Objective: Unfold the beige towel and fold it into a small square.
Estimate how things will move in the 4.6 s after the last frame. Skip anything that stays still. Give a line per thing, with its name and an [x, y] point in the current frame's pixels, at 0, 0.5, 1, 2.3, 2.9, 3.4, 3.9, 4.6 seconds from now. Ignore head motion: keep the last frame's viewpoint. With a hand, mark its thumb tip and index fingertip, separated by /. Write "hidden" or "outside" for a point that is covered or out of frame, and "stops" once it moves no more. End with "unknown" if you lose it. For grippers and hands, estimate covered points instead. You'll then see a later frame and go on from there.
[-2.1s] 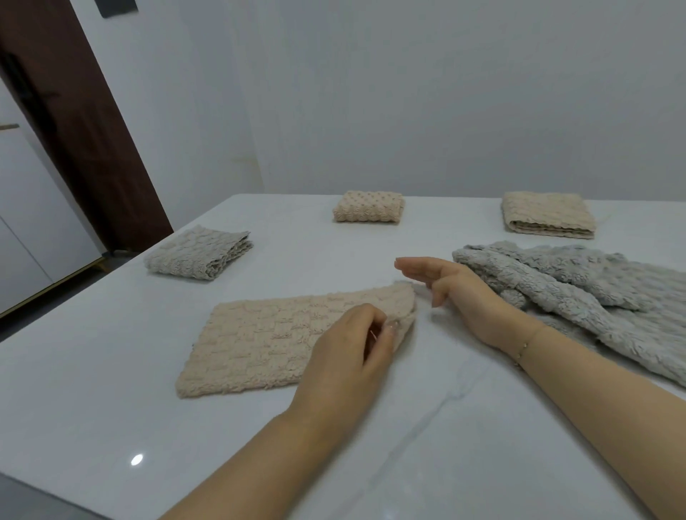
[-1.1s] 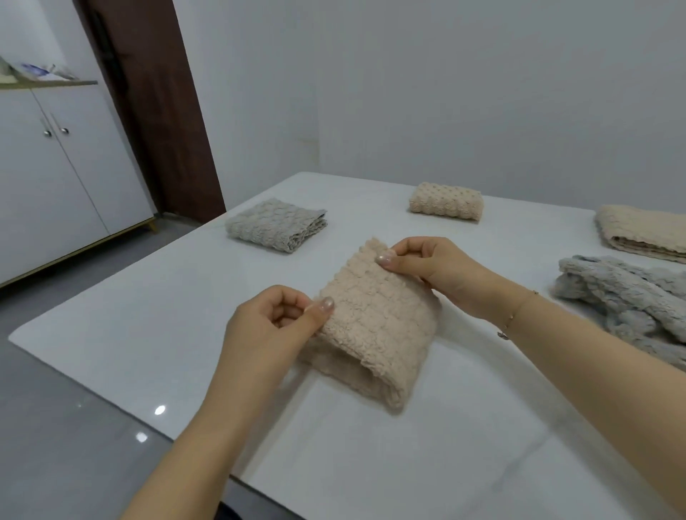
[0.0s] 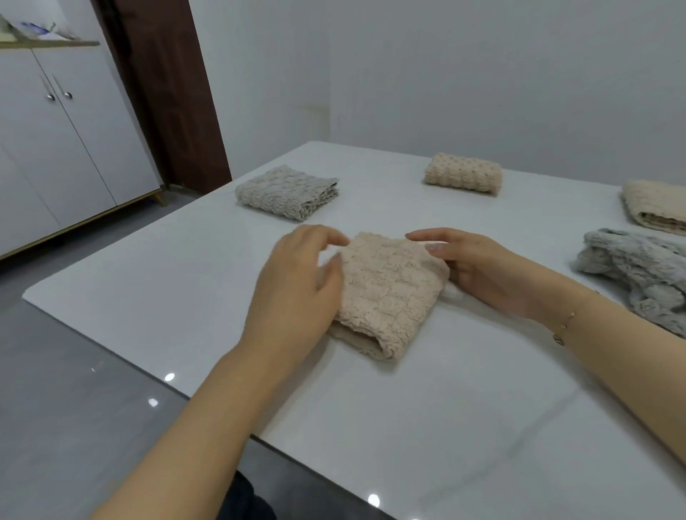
beige textured towel: [384, 292] [375, 297] [366, 295] [374, 298] [397, 334] [387, 287] [387, 213] [289, 172]
folded gray towel: [287, 192] [287, 192] [287, 192] [287, 192] [287, 192] [287, 192] [297, 191] [297, 254]
left hand: [339, 255]/[349, 242] [384, 281]/[388, 250] [407, 304]/[388, 254] [333, 279]/[311, 265] [393, 289]/[363, 297] [350, 207]/[337, 200] [273, 183]/[247, 186] [261, 234]/[248, 238]
right hand: [423, 254]/[406, 242] [422, 269]/[406, 249] [413, 264]/[413, 260] [408, 281]/[416, 269] [504, 325]/[502, 313] [409, 262]/[401, 267] [397, 196]/[397, 190] [292, 152]/[283, 160]

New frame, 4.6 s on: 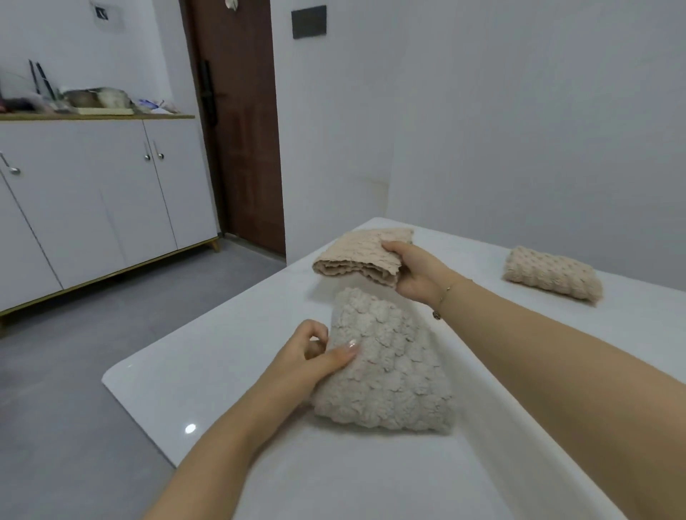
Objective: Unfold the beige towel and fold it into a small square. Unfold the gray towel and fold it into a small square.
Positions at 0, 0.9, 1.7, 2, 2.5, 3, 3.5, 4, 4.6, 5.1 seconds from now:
beige textured towel: [360, 254] [339, 273] stops
folded gray towel: [381, 362] [361, 370] outside outside [501, 519] stops
gray textured towel: outside outside outside outside outside outside outside outside outside [662, 394]
left hand: [359, 352]/[338, 348] [347, 352]/[339, 312] [555, 515]/[518, 447] outside outside outside outside outside [601, 331]/[567, 294] [649, 410]/[599, 356]
right hand: [377, 246]/[366, 251] [408, 284]/[406, 290] outside/[647, 497] outside outside outside outside outside outside outside

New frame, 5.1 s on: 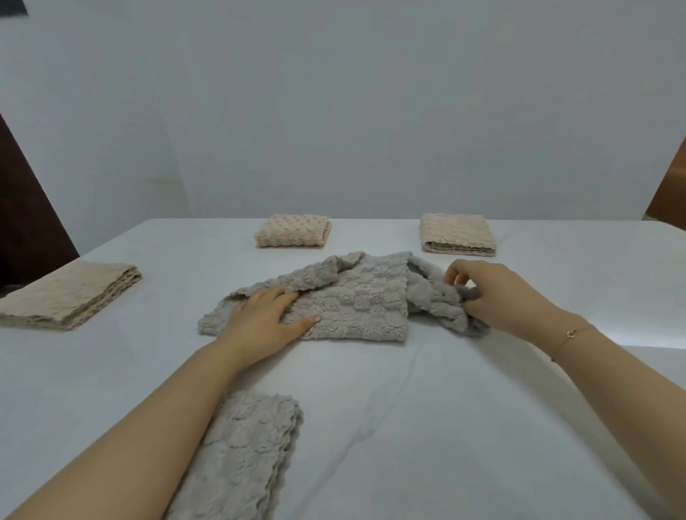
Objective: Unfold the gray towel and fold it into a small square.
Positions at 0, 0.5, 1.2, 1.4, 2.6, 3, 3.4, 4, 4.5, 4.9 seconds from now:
gray textured towel: [332, 300] [319, 316] [300, 306] [295, 300] [288, 303] [301, 301] stops
gray textured towel: [445, 300] [471, 284] stops
left hand: [316, 316]/[300, 288] [261, 272]/[265, 261] [280, 367]/[290, 336] [269, 321]/[257, 330] [240, 295]/[217, 319] [241, 290]/[233, 310] [242, 270]/[246, 272] [224, 278]/[225, 286] [248, 280]/[244, 281] [231, 267]/[232, 271]
right hand: [470, 301]/[447, 287] [405, 273]/[385, 251] [361, 357]/[351, 331] [353, 318]/[355, 312] [328, 328]/[320, 312] [398, 343]/[415, 344] [354, 298]/[342, 262] [384, 295]/[388, 288] [364, 264]/[368, 259] [374, 261]/[374, 237]

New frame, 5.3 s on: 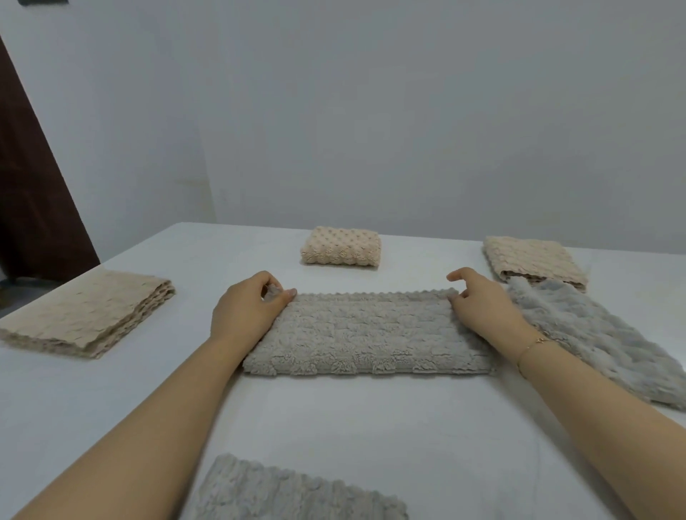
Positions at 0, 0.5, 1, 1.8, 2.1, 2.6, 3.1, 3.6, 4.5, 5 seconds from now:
gray textured towel: [368, 333] [367, 334] [369, 334] [372, 333] [377, 335] [402, 324] [350, 336] [331, 328] stops
left hand: [293, 285]/[280, 295] [287, 284]/[278, 275] [359, 324]/[356, 294] [509, 396]/[489, 367] [495, 361]/[482, 364] [359, 296]/[367, 280] [287, 305]/[284, 310] [251, 292]/[243, 294] [277, 303]/[262, 269] [319, 348]/[324, 315]
right hand: [452, 289]/[447, 276] [455, 291]/[451, 268] [391, 323]/[394, 291] [472, 310]/[470, 320] [493, 321]/[455, 315] [440, 308]/[427, 297] [359, 271]/[360, 287] [345, 292]/[343, 297] [359, 286]/[361, 300] [353, 327]/[360, 303]

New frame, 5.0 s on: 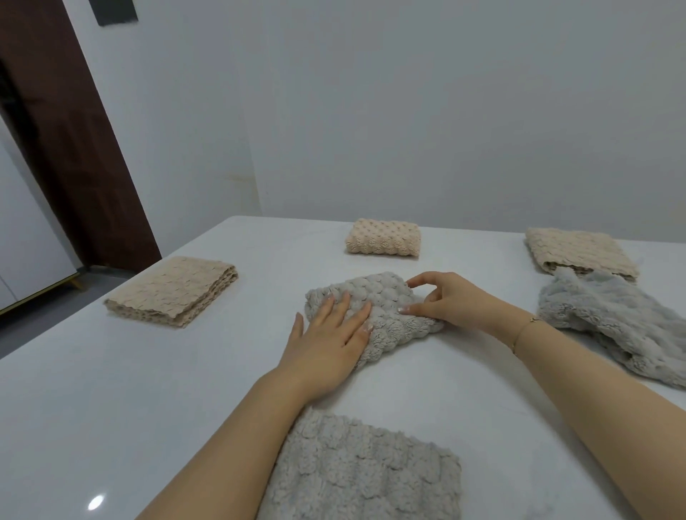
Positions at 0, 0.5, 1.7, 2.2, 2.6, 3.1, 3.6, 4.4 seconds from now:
gray textured towel: [375, 313] [369, 317] outside outside outside outside outside outside
gray textured towel: [620, 319] [620, 319] [620, 319] [620, 319] [620, 319] [620, 319] [626, 316] [500, 344]
left hand: [366, 325]/[370, 297] [328, 293]/[314, 330] outside/[671, 276] outside outside outside outside [522, 291]/[512, 317]
right hand: [396, 309]/[401, 288] [381, 297]/[424, 300] outside outside outside outside outside [554, 313]/[559, 332]

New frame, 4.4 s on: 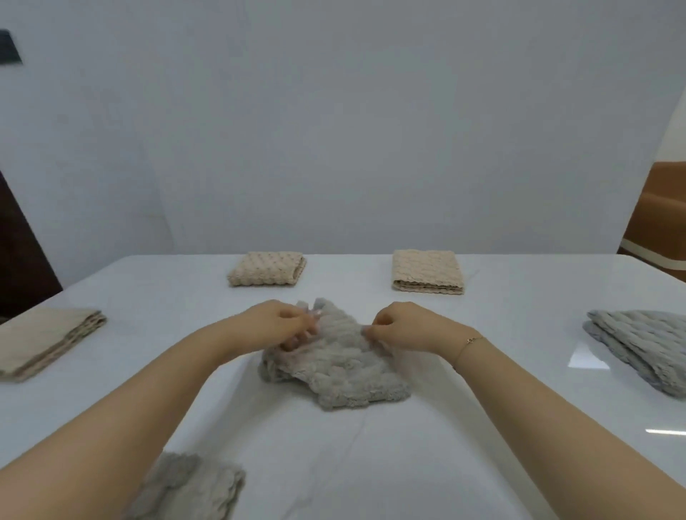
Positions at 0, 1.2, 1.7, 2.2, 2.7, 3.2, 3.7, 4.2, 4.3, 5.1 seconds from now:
gray textured towel: [334, 359] [306, 353] [307, 350] [321, 323] [333, 295] [331, 261] [268, 311] [278, 381] [288, 373] [301, 369]
left hand: [322, 314]/[323, 336] [274, 305]/[269, 287] [263, 290]/[274, 295] [240, 293]/[235, 312] [222, 248]/[225, 257] [220, 173]/[230, 173] [132, 285]/[151, 295] [176, 345]/[160, 366] [197, 331]/[190, 348] [213, 322]/[207, 336]
right hand: [362, 329]/[376, 343] [307, 330]/[310, 321] [298, 309]/[298, 313] [357, 245]/[352, 263] [406, 219]/[404, 236] [411, 215]/[410, 223] [354, 284]/[385, 294] [362, 343]/[382, 351] [356, 330]/[379, 337] [365, 330]/[384, 345]

